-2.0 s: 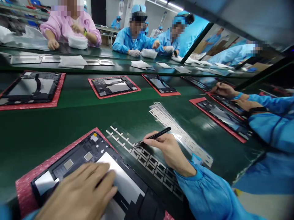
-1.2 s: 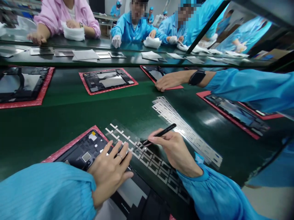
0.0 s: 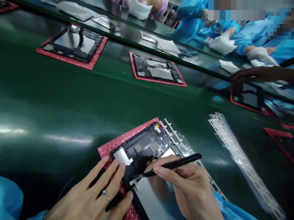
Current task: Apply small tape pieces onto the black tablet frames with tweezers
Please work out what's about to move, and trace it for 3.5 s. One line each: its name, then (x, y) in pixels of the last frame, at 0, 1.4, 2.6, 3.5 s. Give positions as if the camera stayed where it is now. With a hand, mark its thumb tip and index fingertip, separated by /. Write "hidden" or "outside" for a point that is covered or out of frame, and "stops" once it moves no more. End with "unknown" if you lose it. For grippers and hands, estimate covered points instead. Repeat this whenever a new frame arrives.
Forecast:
black tweezers: (169, 166) (169, 162) (188, 167) (177, 171)
left hand: (109, 204)/(131, 193) (120, 201)/(130, 186) (127, 207)/(136, 181) (125, 208)/(134, 182)
right hand: (155, 167)/(154, 170) (152, 163)/(152, 165) (167, 168)/(166, 165) (158, 174)/(157, 172)

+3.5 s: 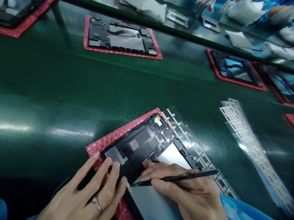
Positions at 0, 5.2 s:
black tweezers: (177, 178) outside
black tablet frame on red bubble wrap: (154, 174) (42, 22)
right hand: (152, 179)/(150, 180) (280, 151)/(268, 153)

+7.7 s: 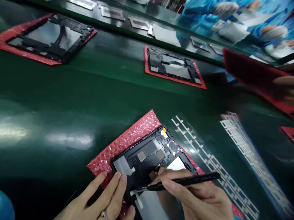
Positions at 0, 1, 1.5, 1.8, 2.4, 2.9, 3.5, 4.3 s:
black tweezers: (181, 182) (177, 181) (175, 177) (176, 177) (177, 178) (178, 180) (193, 191) (185, 191)
black tablet frame on red bubble wrap: (158, 183) hidden hidden hidden (160, 187) (160, 186) (160, 189) (160, 189)
right hand: (166, 177)/(164, 179) (161, 180)/(160, 179) (160, 178)/(159, 178) (159, 177)/(158, 178) (160, 177)/(159, 179) (160, 180)/(158, 183) (172, 191)/(172, 188) (166, 191)/(168, 190)

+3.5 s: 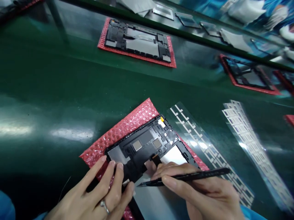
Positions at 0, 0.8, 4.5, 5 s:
black tweezers: (186, 178) (178, 178) hidden hidden
black tablet frame on red bubble wrap: (155, 177) (155, 177) (79, 15) (79, 15)
black tablet frame on red bubble wrap: (137, 42) (137, 42) (198, 113) (191, 131)
left hand: (118, 204)/(131, 184) (119, 208)/(129, 183) (183, 108)/(167, 118) unknown
right hand: (165, 179)/(165, 176) (158, 179)/(160, 177) (200, 155)/(188, 157) (226, 143)/(210, 141)

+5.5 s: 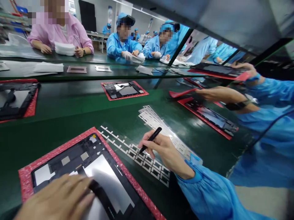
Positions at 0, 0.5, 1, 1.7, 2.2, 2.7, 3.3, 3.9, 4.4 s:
black tweezers: (150, 141) (151, 136) (148, 135) (120, 156) (80, 186) (71, 190) (67, 193) stops
black tablet frame on red bubble wrap: (90, 163) (95, 172) (95, 172) (92, 196) (76, 211) (79, 204) (81, 202) (79, 203) (78, 203)
small white tape piece: (136, 155) (135, 146) (135, 145) (98, 179) outside outside outside outside outside
right hand: (145, 139)/(145, 140) (140, 138)/(141, 140) (139, 137)/(141, 139) unknown

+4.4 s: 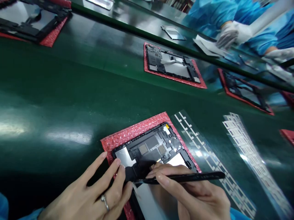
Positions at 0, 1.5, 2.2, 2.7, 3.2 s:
black tweezers: (181, 178) (186, 185) outside hidden hidden
black tablet frame on red bubble wrap: (157, 178) (158, 180) (155, 183) (149, 173) (144, 164)
left hand: (119, 213)/(131, 189) (120, 213)/(132, 184) outside/(140, 201) unknown
right hand: (159, 176)/(158, 176) (163, 182)/(164, 182) (217, 211)/(214, 208) unknown

